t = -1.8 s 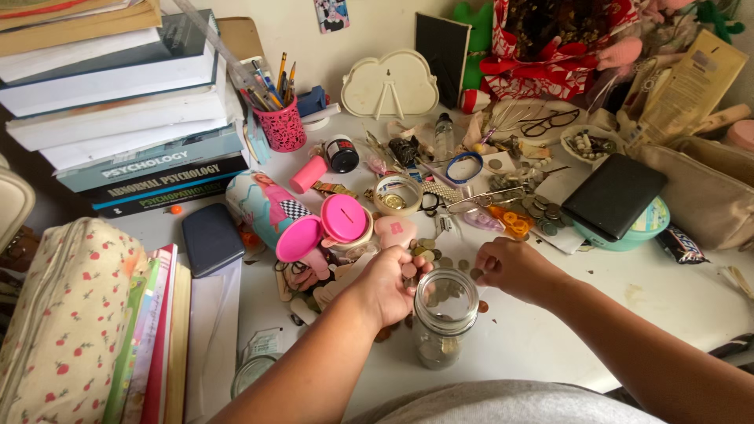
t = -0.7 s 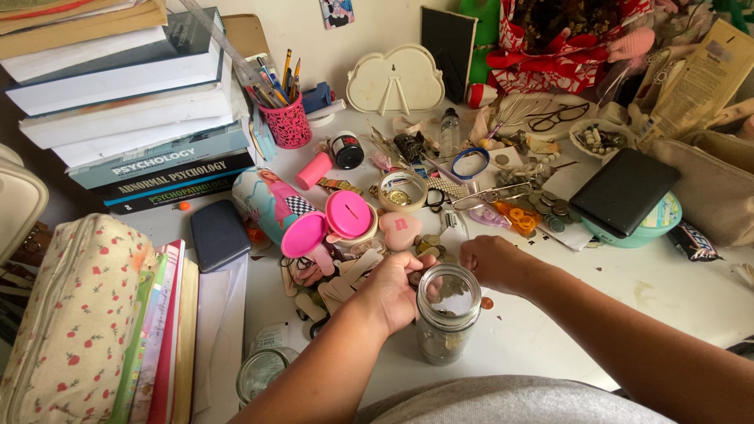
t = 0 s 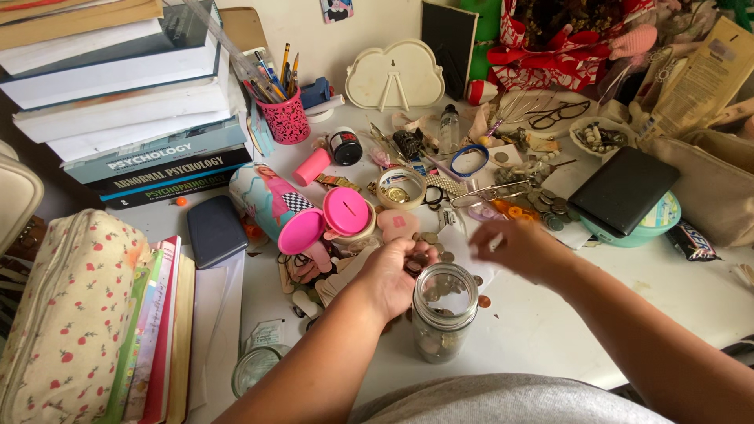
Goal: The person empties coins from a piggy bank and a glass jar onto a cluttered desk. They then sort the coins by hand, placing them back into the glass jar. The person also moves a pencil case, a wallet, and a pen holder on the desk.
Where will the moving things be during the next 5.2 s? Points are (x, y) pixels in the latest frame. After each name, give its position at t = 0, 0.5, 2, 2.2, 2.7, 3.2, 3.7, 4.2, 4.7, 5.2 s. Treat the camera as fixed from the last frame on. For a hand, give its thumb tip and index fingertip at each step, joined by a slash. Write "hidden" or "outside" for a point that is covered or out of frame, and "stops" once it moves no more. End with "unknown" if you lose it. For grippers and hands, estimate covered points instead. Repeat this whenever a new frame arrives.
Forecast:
handful of coins: (416, 263) (410, 266) (406, 282) (405, 282) (413, 275) (399, 263) (385, 267) (398, 274) (386, 268) (393, 266)
left hand: (412, 243)/(419, 248) (409, 250)/(414, 247) (413, 264)/(423, 260) (406, 268)/(410, 261) (416, 256)/(431, 260) (399, 243)/(405, 252) (388, 249)/(392, 256) (399, 254)/(407, 257) (386, 248)/(387, 255) (396, 259)/(399, 248)
right hand: (471, 260)/(470, 248) (481, 284)/(485, 277) (480, 315)/(485, 309) (482, 315)/(491, 309) (455, 280)/(459, 276) (442, 239)/(437, 236) (442, 293)/(447, 277) (459, 280)/(460, 267) (444, 287)/(447, 268) (432, 294)/(433, 277)

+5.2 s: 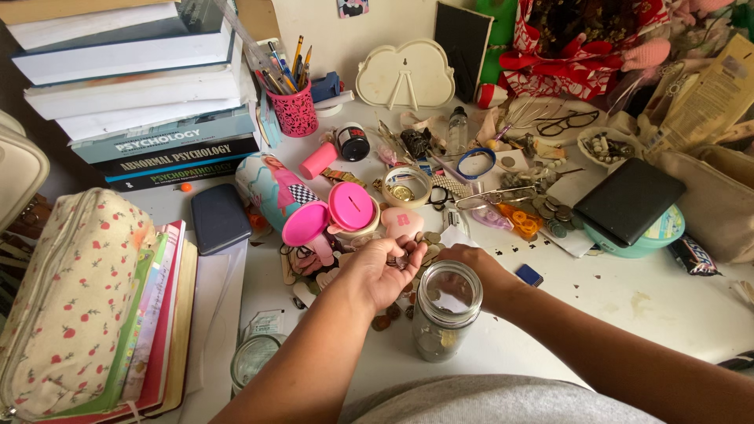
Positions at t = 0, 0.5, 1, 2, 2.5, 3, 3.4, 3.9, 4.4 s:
handful of coins: (399, 258) (398, 260) (397, 265) (403, 268) (388, 263) (377, 259) (373, 256) (375, 256) (369, 249)
left hand: (403, 251)/(407, 241) (405, 241)/(412, 239) (397, 251)/(405, 243) (401, 238)/(415, 242) (395, 241)/(392, 249) (383, 231)/(378, 241) (376, 230)/(371, 242) (364, 231)/(364, 241) (359, 223)/(376, 218)
right hand: (437, 288)/(438, 272) (447, 293)/(449, 277) (436, 298)/(422, 287) (437, 242)/(441, 242) (438, 301)/(433, 286) (437, 298)/(435, 287) (452, 288)/(456, 279) (447, 298)/(448, 274) (457, 285)/(449, 265)

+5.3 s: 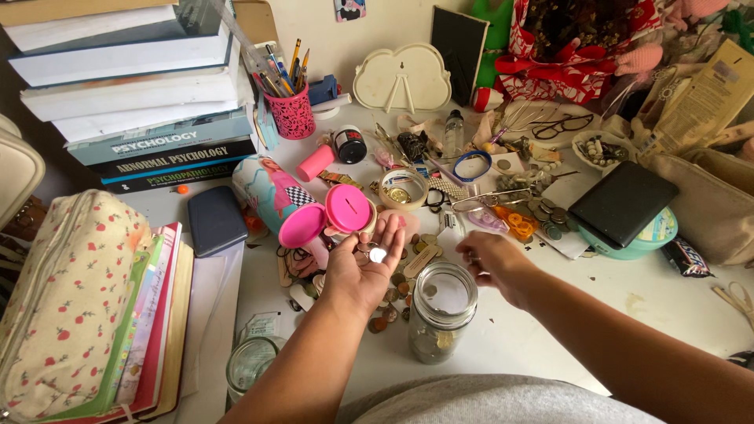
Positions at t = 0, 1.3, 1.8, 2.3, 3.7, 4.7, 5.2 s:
right hand: (462, 241)/(456, 253) (432, 282)/(434, 264) (435, 282)/(443, 263) (449, 255)/(444, 261) (442, 256)/(449, 253) (431, 289)/(434, 276) (460, 238)/(454, 243)

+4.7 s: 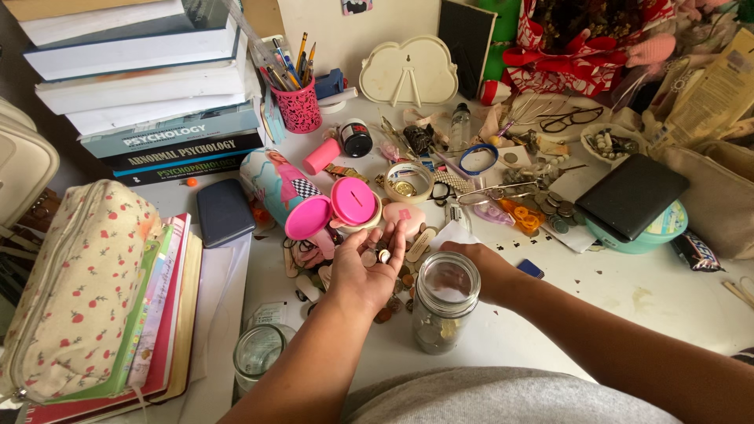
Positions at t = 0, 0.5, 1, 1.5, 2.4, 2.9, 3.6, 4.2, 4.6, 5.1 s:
handful of coins: (376, 256) (377, 255) (376, 256) (378, 254) (377, 255) (379, 255) (378, 257) (385, 252) (392, 248) (400, 217)
left hand: (364, 229)/(375, 233) (365, 227)/(375, 233) (369, 222)/(376, 230) (367, 225)/(377, 231) (367, 224)/(375, 232) (369, 225)/(380, 231) (364, 228)/(375, 235) (370, 226)/(386, 229) (389, 228)/(397, 227) (396, 200)/(408, 193)
right hand: (435, 282)/(439, 269) (465, 232)/(459, 236) (435, 218)/(439, 225) (431, 248)/(440, 233) (442, 224)/(441, 226) (433, 249)/(448, 233) (427, 247)/(435, 234) (409, 247)/(426, 246) (440, 196)/(437, 197) (417, 175)/(405, 173)

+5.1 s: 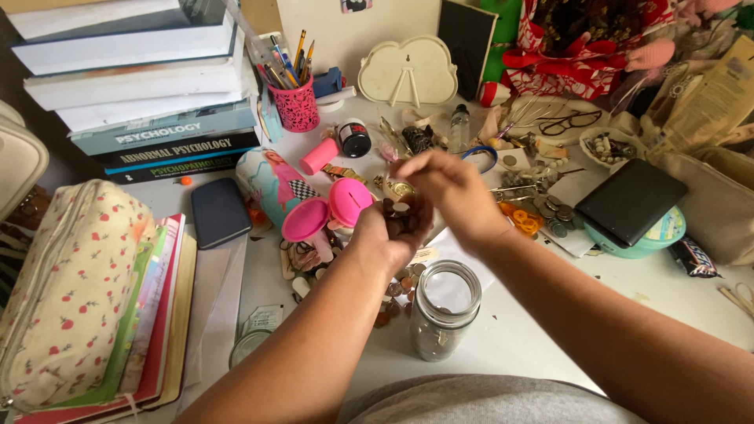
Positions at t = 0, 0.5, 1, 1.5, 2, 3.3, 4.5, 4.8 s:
handful of coins: (398, 219) (377, 239) (374, 251) (370, 251) (368, 249) hidden hidden (467, 266)
left hand: (394, 202)/(406, 196) (374, 217)/(392, 223) (374, 227)/(383, 236) (370, 228)/(381, 232) (375, 226)/(383, 225) (428, 260)/(430, 272) (456, 292)/(486, 258) (368, 252)/(412, 233)
right hand: (418, 178)/(405, 175) (429, 270)/(426, 256) (447, 242)/(439, 237) (430, 250)/(433, 243) (417, 248)/(427, 236) (450, 286)/(451, 276) (496, 251)/(463, 255) (512, 214)/(486, 244)

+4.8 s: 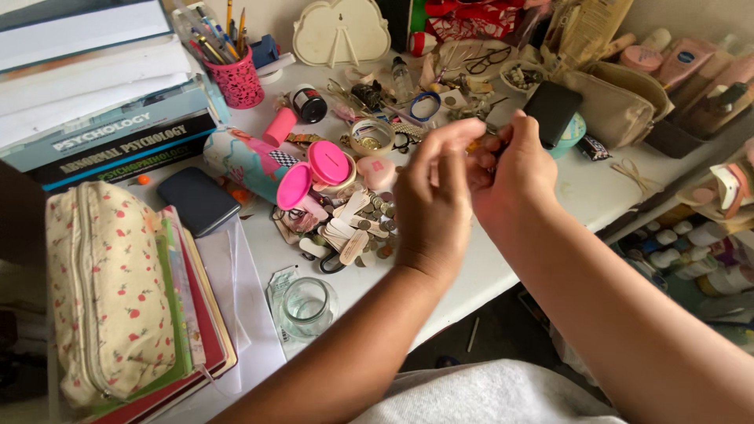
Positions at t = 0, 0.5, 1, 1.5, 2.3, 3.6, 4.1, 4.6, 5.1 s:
handful of coins: (492, 159) (482, 162) (472, 164) (483, 163) (501, 160) (513, 173) (491, 181) (496, 174) (498, 177)
left hand: (454, 143)/(472, 129) (407, 161)/(439, 169) (409, 160)/(444, 170) (410, 160)/(435, 174) (490, 159)/(477, 147) (459, 140)/(450, 146) (482, 163)/(475, 159) (489, 150)/(478, 151) (486, 167)/(477, 164)
right hand: (519, 111)/(506, 136) (475, 112)/(464, 151) (499, 109)/(489, 146) (497, 110)/(484, 147) (511, 126)/(486, 102) (527, 145)/(496, 142) (489, 147)/(471, 147) (504, 143)/(479, 139) (507, 146)/(489, 140)

